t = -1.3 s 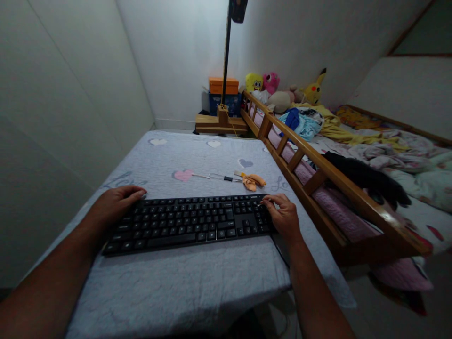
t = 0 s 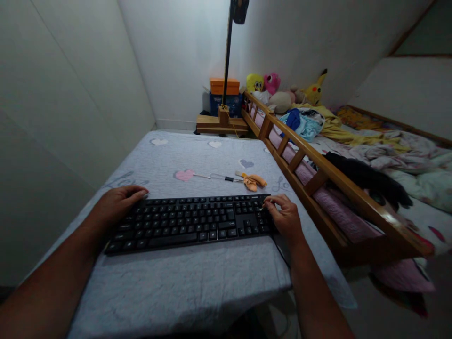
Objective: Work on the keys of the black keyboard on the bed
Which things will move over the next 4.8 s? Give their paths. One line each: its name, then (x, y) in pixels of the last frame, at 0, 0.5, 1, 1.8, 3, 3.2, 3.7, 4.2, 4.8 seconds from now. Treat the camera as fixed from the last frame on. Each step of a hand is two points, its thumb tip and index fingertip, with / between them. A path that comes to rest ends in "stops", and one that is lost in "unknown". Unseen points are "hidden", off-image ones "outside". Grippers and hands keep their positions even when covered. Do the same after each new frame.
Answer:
small cotton swab: (264, 205) (263, 203) (263, 209) (263, 209) (270, 206) (268, 205) (270, 208) stops
right hand: (267, 202)/(263, 203) (267, 201)/(263, 202) (268, 203)/(264, 205) (268, 203)/(264, 206) (272, 203)/(270, 206) (273, 201)/(270, 203) (275, 201)/(271, 203) stops

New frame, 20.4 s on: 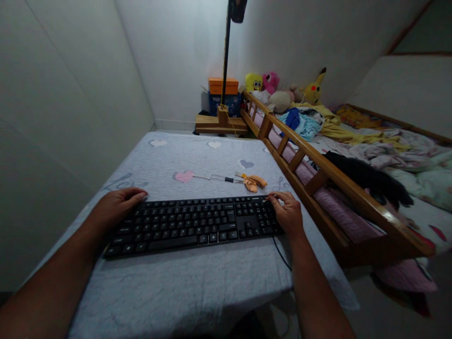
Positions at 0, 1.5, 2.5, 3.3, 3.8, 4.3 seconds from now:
right hand: (270, 197)/(267, 196) (266, 199)/(262, 198) (273, 199)/(269, 201) (262, 195)/(259, 202) (263, 194)/(259, 196) (262, 195)/(258, 195)

